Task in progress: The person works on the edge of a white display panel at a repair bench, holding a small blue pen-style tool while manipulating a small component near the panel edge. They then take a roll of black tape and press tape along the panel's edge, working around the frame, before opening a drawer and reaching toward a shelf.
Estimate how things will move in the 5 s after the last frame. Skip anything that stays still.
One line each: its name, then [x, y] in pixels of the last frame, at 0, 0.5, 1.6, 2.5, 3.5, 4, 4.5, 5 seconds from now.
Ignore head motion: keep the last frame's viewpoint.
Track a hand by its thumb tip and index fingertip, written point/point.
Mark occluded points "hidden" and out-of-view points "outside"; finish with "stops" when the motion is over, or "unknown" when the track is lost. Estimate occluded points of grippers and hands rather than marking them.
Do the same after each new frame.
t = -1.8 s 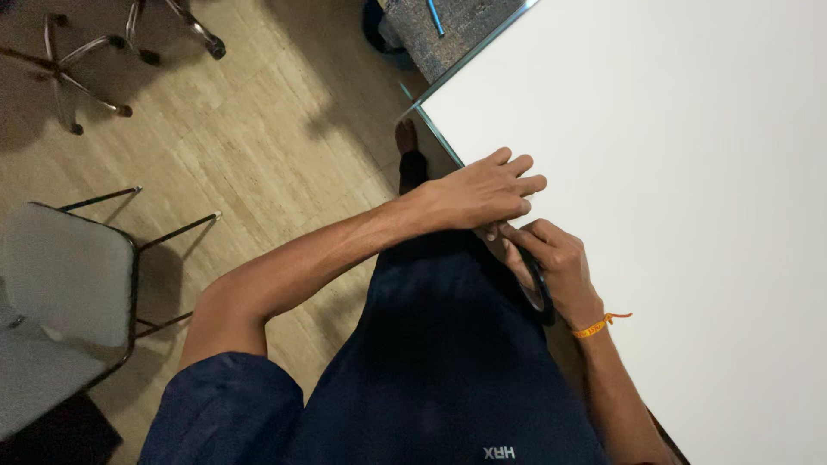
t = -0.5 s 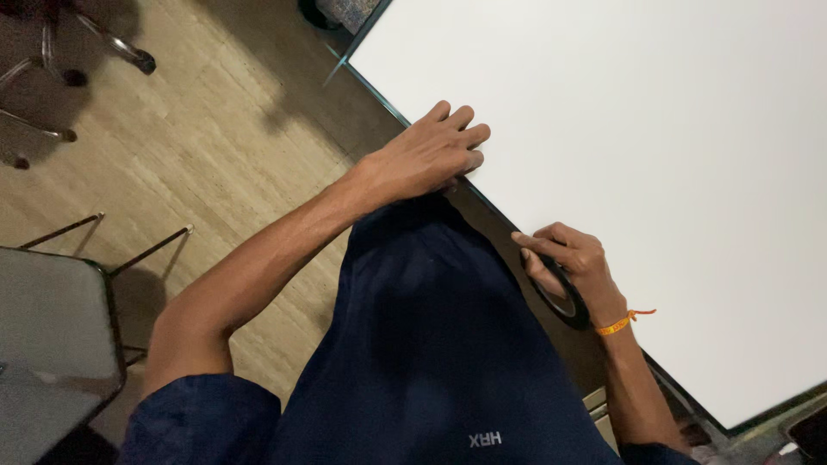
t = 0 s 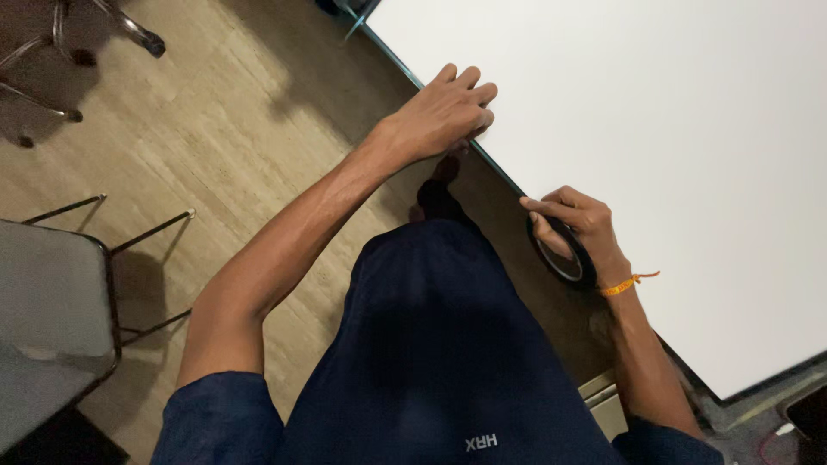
black tape roll: [562, 251] [563, 238] [622, 325] [628, 333] [627, 332] [627, 328] [662, 359] [684, 389]
left hand: [467, 137]/[462, 132] [500, 174]/[505, 152] [495, 181]/[498, 172] [491, 180]/[494, 173] [551, 250]/[558, 236] [568, 281]/[572, 257] [577, 284]/[579, 263] [583, 291]/[587, 270]
right hand: [536, 211]/[524, 199] [535, 199]/[526, 189] [601, 288]/[596, 275] [601, 295]/[598, 280] [604, 292]/[602, 281] [601, 292]/[599, 279] [630, 323]/[629, 309] [654, 346]/[649, 332]

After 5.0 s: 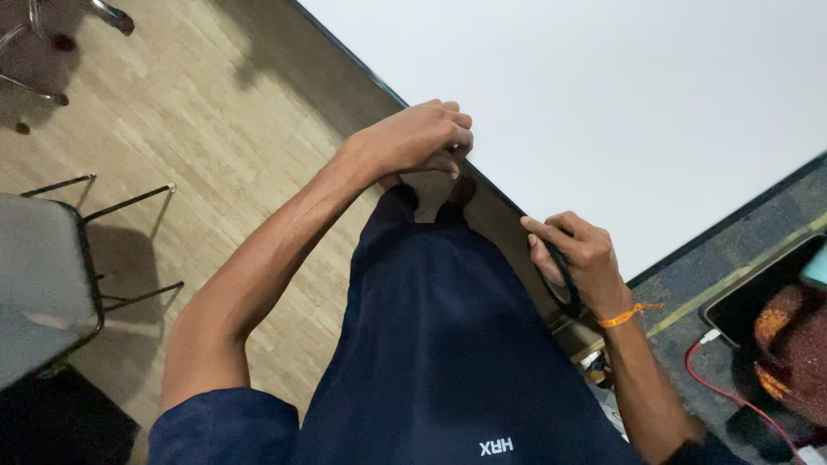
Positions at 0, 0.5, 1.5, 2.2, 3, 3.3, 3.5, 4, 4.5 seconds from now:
black tape roll: [562, 276] [562, 275] [561, 276] [576, 288] [613, 320] stops
left hand: [454, 180]/[458, 157] [456, 179]/[458, 157] [482, 213]/[487, 188] [504, 219]/[519, 202] [499, 220]/[509, 200] [500, 221]/[511, 200] [499, 222]/[510, 200] [504, 218]/[506, 198] [529, 244]/[537, 223]
right hand: [535, 236]/[524, 218] [536, 236]/[522, 217] [536, 234]/[522, 216] [549, 247]/[541, 231] [576, 272]/[571, 259] stops

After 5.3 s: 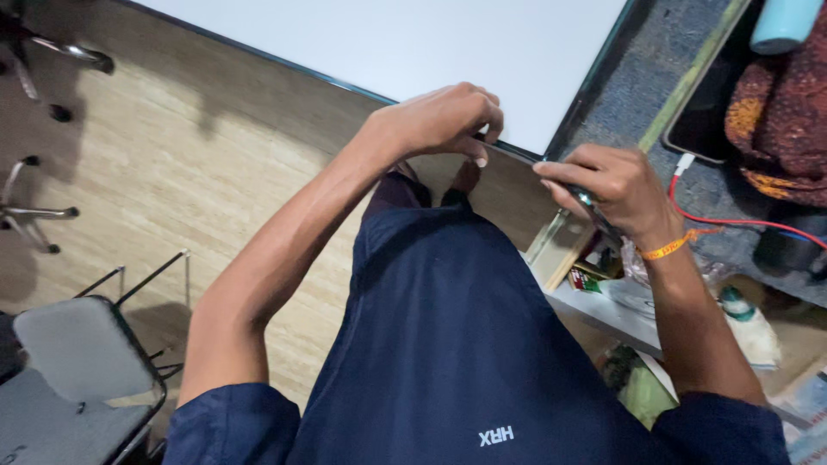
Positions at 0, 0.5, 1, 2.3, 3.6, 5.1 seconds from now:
black tape roll: [593, 213] [606, 221] [609, 218] [611, 218] [491, 229] [598, 222]
left hand: [483, 165]/[487, 140] [485, 168]/[482, 139] [484, 165]/[485, 139] [527, 168]/[531, 149] [530, 174]/[526, 169] [538, 103]/[523, 109]
right hand: [549, 183]/[541, 169] [569, 189]/[559, 174] [569, 187]/[560, 171] [573, 183]/[565, 168] [486, 200]/[496, 173] [578, 174]/[574, 162]

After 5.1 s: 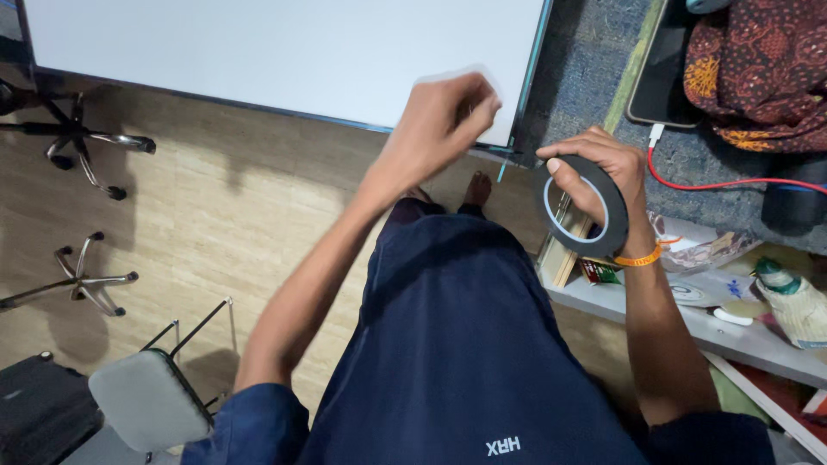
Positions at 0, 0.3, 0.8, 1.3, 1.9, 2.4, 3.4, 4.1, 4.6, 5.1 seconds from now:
black tape roll: [581, 207] [586, 207] [589, 206] [600, 189] [603, 177] [589, 184] [560, 201] [538, 183] [555, 176] [556, 185]
blue pen-style craft knife: hidden hidden hidden hidden hidden outside outside [582, 112] [607, 120] [634, 125]
left hand: [491, 103]/[482, 112] [490, 148]/[506, 164] [512, 150]/[523, 157] [513, 154]/[523, 161] [430, 162]/[440, 167] outside [280, 70]/[304, 96] [548, 175]/[556, 189] [563, 152]/[552, 165] [557, 150]/[559, 141]
right hand: [552, 164]/[546, 152] [556, 161]/[550, 151] [558, 165]/[553, 150] [555, 164]/[561, 138] [585, 144]/[591, 131] [606, 116]/[612, 104] [541, 164]/[563, 136] [586, 185]/[591, 150] [604, 111]/[598, 95] [622, 140]/[624, 119]

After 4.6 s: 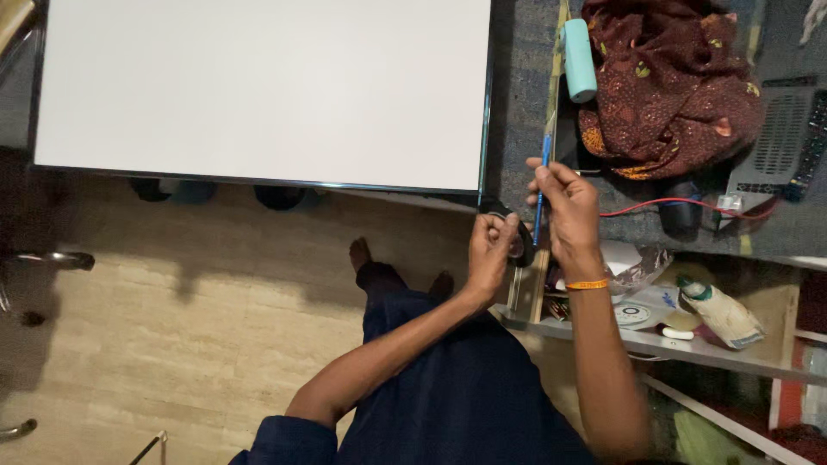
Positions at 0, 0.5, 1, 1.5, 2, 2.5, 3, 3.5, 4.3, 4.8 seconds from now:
black tape roll: [512, 232] [515, 240] [544, 237] [556, 242] [559, 246] [561, 247] [551, 251] [551, 250] [553, 229] [539, 230]
blue pen-style craft knife: [543, 178] [563, 180] [568, 175] [583, 154] [575, 149] [588, 130] [594, 157] [579, 162] [618, 274] [589, 259]
left hand: [514, 211]/[507, 225] [509, 210]/[508, 204] [522, 205]/[527, 203] [538, 204]/[540, 204] [540, 206]/[548, 211] [546, 207]/[552, 210] [542, 212]/[546, 218] [543, 214]/[546, 220] [582, 243]/[551, 190] [571, 255]/[543, 192]
right hand: [539, 172]/[531, 163] [558, 191]/[554, 178] [563, 182]/[561, 163] [559, 190]/[542, 176] [548, 189]/[535, 181] [557, 147]/[553, 147] [548, 191]/[553, 179] [545, 195]/[549, 183] [590, 243]/[587, 242] [582, 228]/[568, 237]

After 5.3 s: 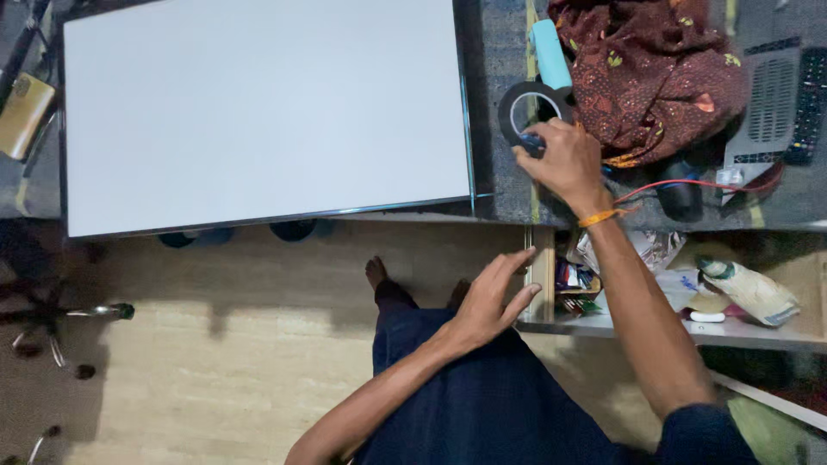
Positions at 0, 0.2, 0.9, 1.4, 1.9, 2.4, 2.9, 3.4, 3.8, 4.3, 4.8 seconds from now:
black tape roll: [535, 118] [526, 129] [523, 130] [526, 137] [526, 137] [526, 137] [526, 137] [526, 137] [526, 137] [526, 137] hidden
blue pen-style craft knife: [534, 141] [522, 132] [479, 135] [479, 135] [479, 135] [479, 135] [479, 135] [479, 135] [479, 135] [479, 135] hidden
left hand: [537, 290]/[530, 250] [514, 298]/[515, 277] [485, 321]/[488, 311] [479, 365]/[486, 356] [485, 428]/[488, 420] [487, 450]/[487, 437] outside/[483, 461] outside/[437, 455] [441, 456]/[446, 444] [527, 447]/[505, 444] outside
right hand: [518, 149]/[531, 132] [506, 133]/[517, 118] [507, 146]/[511, 136] [506, 279]/[511, 272] [508, 337]/[542, 314] [508, 340]/[543, 311] [508, 343]/[541, 312] [505, 339]/[538, 310] [499, 337]/[531, 314] outside outside

